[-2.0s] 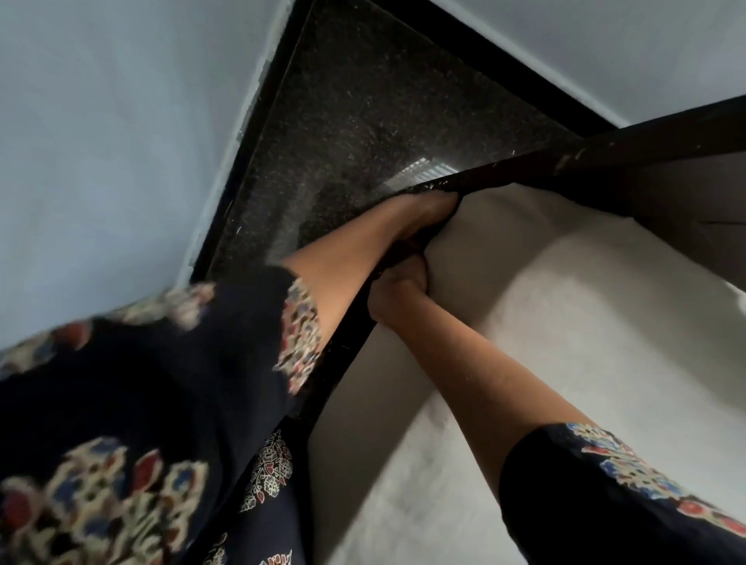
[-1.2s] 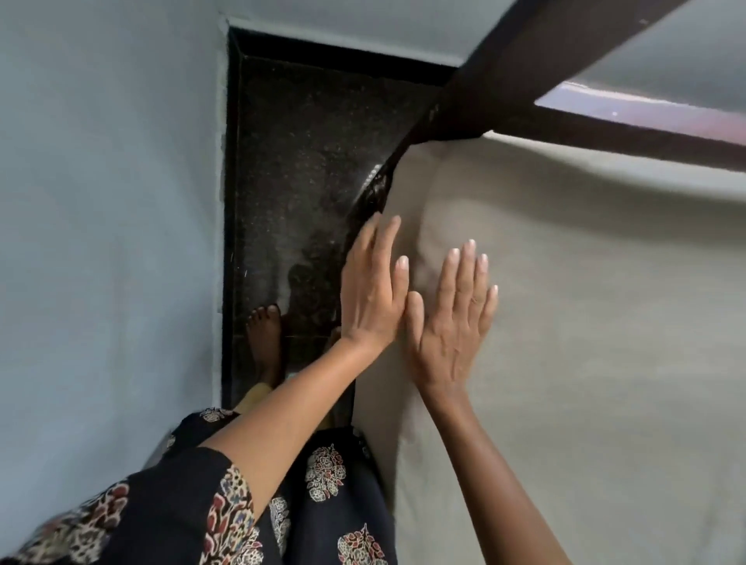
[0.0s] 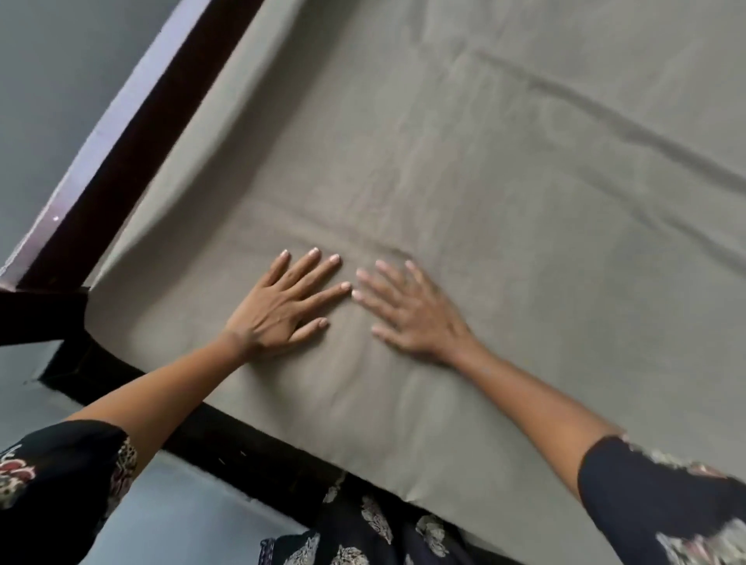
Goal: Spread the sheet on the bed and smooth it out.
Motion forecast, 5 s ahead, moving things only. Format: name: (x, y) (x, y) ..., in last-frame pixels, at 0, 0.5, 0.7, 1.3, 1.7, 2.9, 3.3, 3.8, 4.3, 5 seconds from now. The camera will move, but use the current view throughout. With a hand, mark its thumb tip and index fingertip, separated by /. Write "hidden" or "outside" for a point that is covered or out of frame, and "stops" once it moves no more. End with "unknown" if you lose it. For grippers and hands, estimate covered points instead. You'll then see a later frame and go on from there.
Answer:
grey-beige bed sheet: (466, 221) (506, 229) (507, 264) (629, 301) (716, 316) outside outside outside outside outside
left hand: (326, 315)/(344, 279) (410, 310)/(431, 286) (431, 297)/(445, 266) (606, 437)/(646, 427) (681, 375)/(692, 341) outside outside outside outside outside
right hand: (373, 323)/(360, 286) (379, 465)/(361, 418) (451, 417)/(433, 379) (544, 487)/(537, 436) (639, 426)/(619, 387) outside outside outside outside outside

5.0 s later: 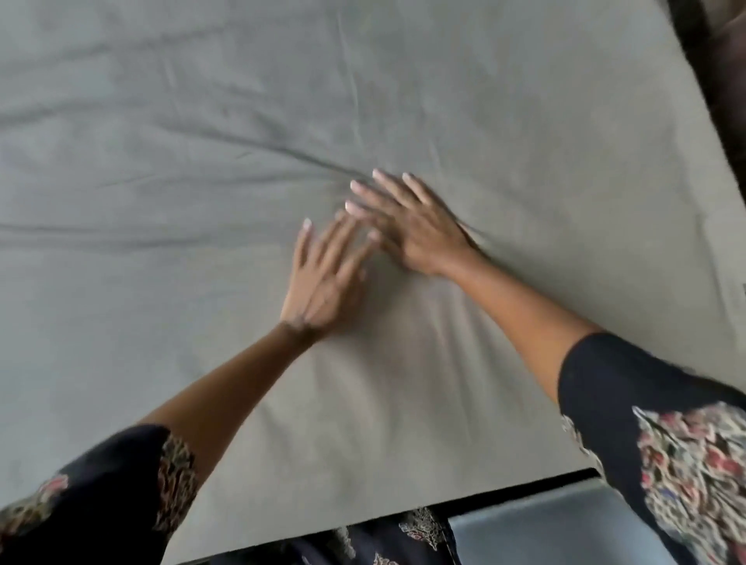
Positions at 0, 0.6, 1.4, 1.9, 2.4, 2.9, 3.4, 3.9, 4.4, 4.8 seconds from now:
grey-beige bed sheet: (326, 186) (339, 168) (427, 127) (453, 124) (423, 144) (452, 141) (454, 160) (429, 172) (469, 138) (483, 153)
left hand: (362, 263)/(369, 230) (438, 221)/(455, 184) (527, 206)/(520, 168) (581, 197)/(554, 155) (610, 200)/(557, 138) (607, 201)/(553, 139) (602, 199)/(550, 137) (607, 199)/(550, 136) (624, 148)/(552, 128) (659, 95)/(609, 89)
right hand: (372, 234)/(355, 201) (437, 398)/(420, 354) (585, 165)/(588, 161) (646, 108)/(649, 101) (634, 90)/(625, 97) (621, 100)/(643, 94) (615, 99)/(605, 95) (606, 110)/(596, 92) (644, 64)/(655, 65) (639, 15)/(658, 25)

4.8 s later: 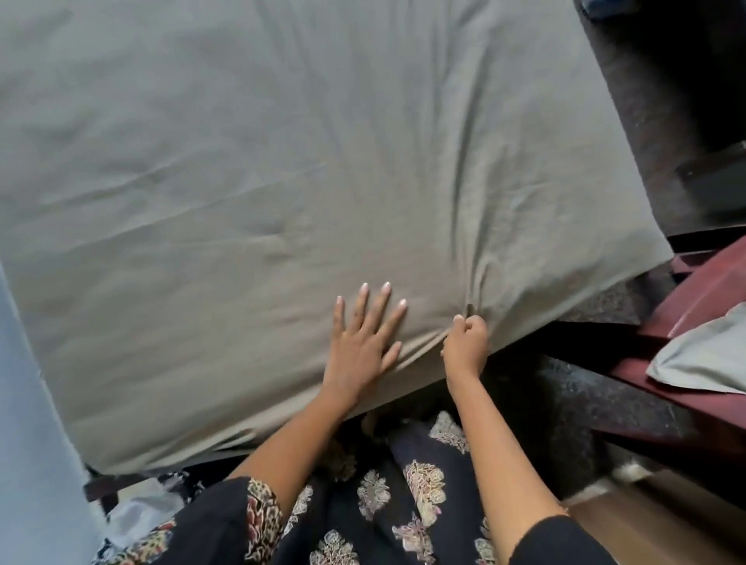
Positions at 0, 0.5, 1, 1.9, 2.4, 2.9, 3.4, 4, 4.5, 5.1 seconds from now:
grey-beige bed sheet: (315, 186) (337, 204) (371, 174) (389, 160) (351, 198) (258, 239) (256, 241) (263, 235) (278, 234) (279, 233)
left hand: (395, 343)/(396, 301) (434, 327)/(425, 284) (505, 305)/(508, 266) (558, 289)/(581, 249) (318, 407)/(321, 402) (185, 491)/(178, 466) (173, 470)/(185, 448) (176, 487)/(182, 455) (193, 489)/(180, 457) (194, 448)/(194, 443)
right hand: (461, 315)/(453, 330) (510, 318)/(503, 333) (559, 286)/(555, 300) (652, 256)/(651, 257) (399, 381)/(399, 388) (246, 496)/(228, 468) (235, 481)/(234, 439) (224, 455)/(227, 428) stops

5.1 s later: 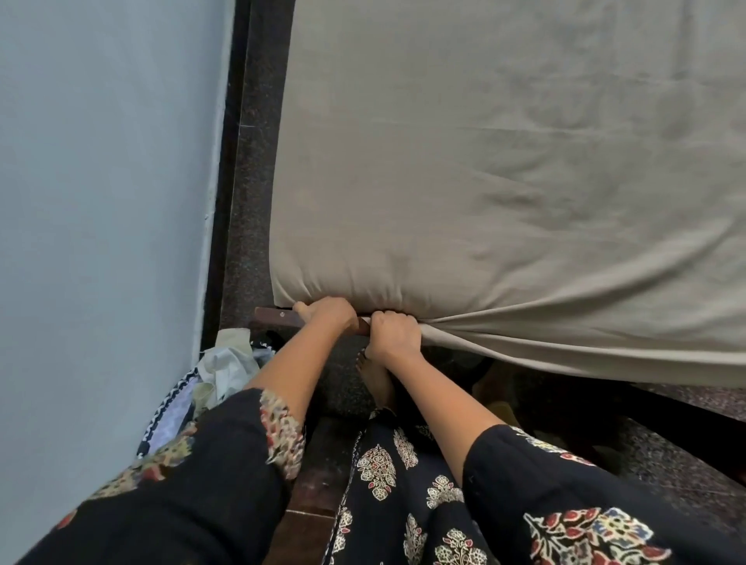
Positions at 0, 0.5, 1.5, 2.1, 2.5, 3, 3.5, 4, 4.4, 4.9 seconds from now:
grey-beige bed sheet: (513, 175) (527, 186) (548, 179) (552, 185) (551, 187) (550, 198) (556, 202) (547, 200) (547, 201) (547, 190)
left hand: (345, 322)/(339, 321) (348, 327)/(342, 315) (396, 346)/(391, 326) (388, 347)/(390, 330) (397, 341)/(389, 322) (421, 384)/(422, 344) (438, 348)/(437, 352) (414, 370)/(418, 336) (426, 341)/(425, 325) (425, 334)/(428, 324)
right hand: (368, 340)/(376, 320) (384, 334)/(377, 323) (493, 380)/(485, 351) (482, 348)/(475, 337) (493, 344)/(481, 338) (524, 351)/(499, 340) (466, 365)/(459, 339) (505, 370)/(491, 346) (477, 389)/(474, 351) (470, 338)/(464, 338)

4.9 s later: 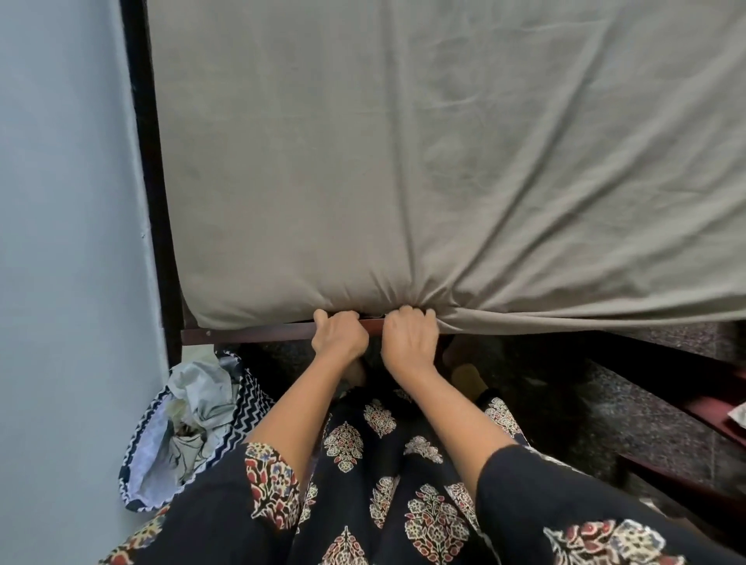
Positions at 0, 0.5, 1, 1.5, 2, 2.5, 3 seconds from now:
grey-beige bed sheet: (449, 163) (462, 155) (522, 154) (525, 150) (513, 143) (497, 143) (499, 150)
left hand: (349, 330)/(357, 318) (347, 339)/(358, 317) (417, 340)/(405, 317) (462, 355)/(446, 315) (451, 321)/(451, 328) (437, 318)/(445, 314) (482, 342)/(465, 323)
right hand: (397, 326)/(393, 325) (395, 333)/(396, 321) (481, 347)/(453, 323) (557, 376)/(549, 327) (555, 357)/(547, 326) (533, 331)/(529, 314) (585, 336)/(552, 316)

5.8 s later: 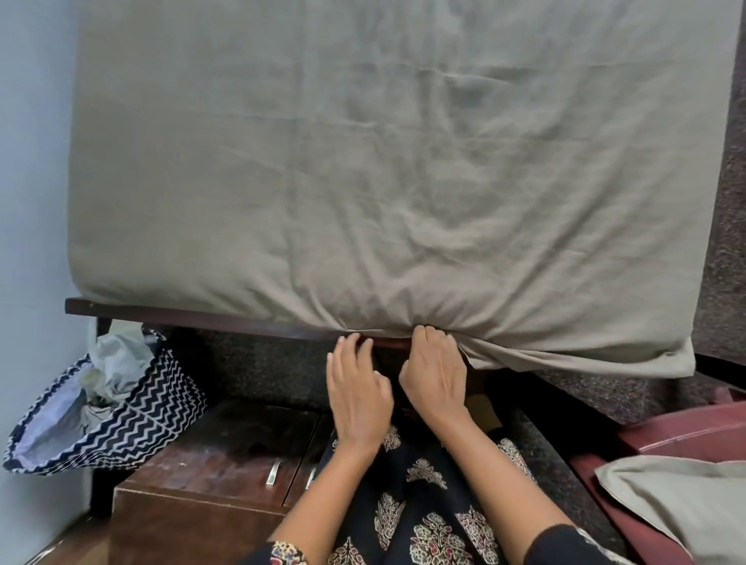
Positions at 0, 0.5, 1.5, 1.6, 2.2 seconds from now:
grey-beige bed sheet: (396, 175) (395, 163) (408, 160) (402, 158) (410, 164)
left hand: (370, 380)/(366, 348) (352, 390)/(347, 342) (355, 353)/(356, 328) (357, 353)/(359, 323) (472, 374)/(476, 353)
right hand: (414, 375)/(417, 357) (407, 346)/(413, 332) (435, 363)/(415, 329) (444, 362)/(420, 331) (479, 371)/(473, 355)

